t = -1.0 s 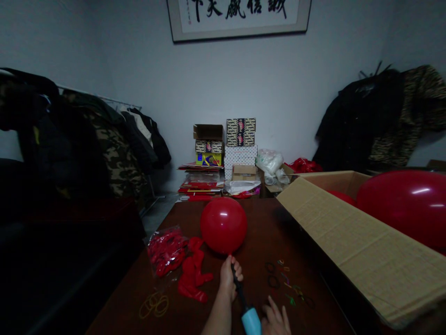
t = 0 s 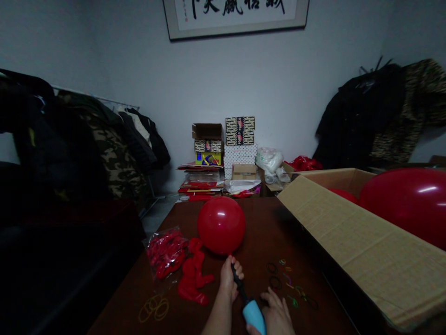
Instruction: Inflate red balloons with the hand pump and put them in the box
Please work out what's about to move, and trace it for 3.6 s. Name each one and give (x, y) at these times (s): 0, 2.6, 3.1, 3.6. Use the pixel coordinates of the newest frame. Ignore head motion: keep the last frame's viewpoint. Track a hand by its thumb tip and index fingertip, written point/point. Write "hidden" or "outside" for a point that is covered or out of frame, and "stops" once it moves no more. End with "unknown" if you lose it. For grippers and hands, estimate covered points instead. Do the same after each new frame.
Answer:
blue and black hand pump: (248, 305) (249, 316) (246, 310) (248, 312)
right hand: (255, 322)/(257, 317) (264, 333)/(262, 334) unknown

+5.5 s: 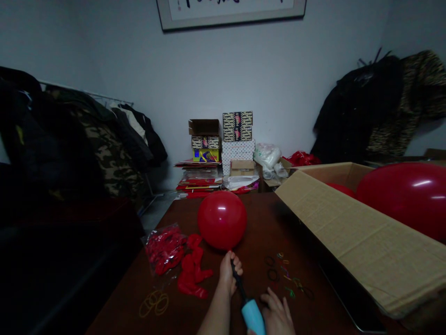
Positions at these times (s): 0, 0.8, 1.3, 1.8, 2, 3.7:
blue and black hand pump: (247, 303) (247, 306) (246, 301) (246, 301) (243, 294) (249, 298)

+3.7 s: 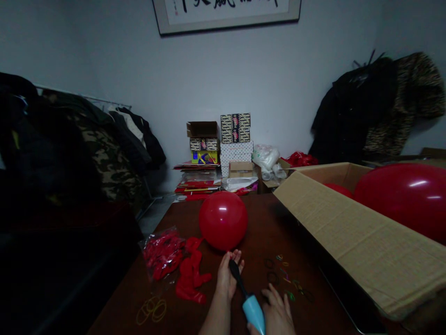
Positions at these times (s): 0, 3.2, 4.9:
blue and black hand pump: (248, 302) (247, 308) (249, 319)

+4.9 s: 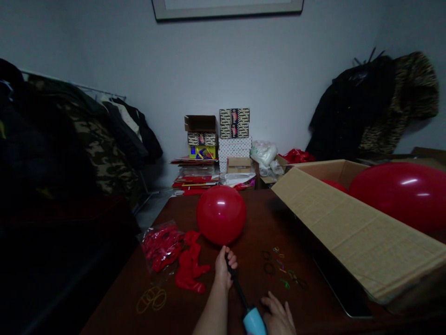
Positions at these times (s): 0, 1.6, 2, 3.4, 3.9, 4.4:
blue and black hand pump: (246, 306) (242, 294) (244, 299) (245, 295) (242, 292) (243, 296)

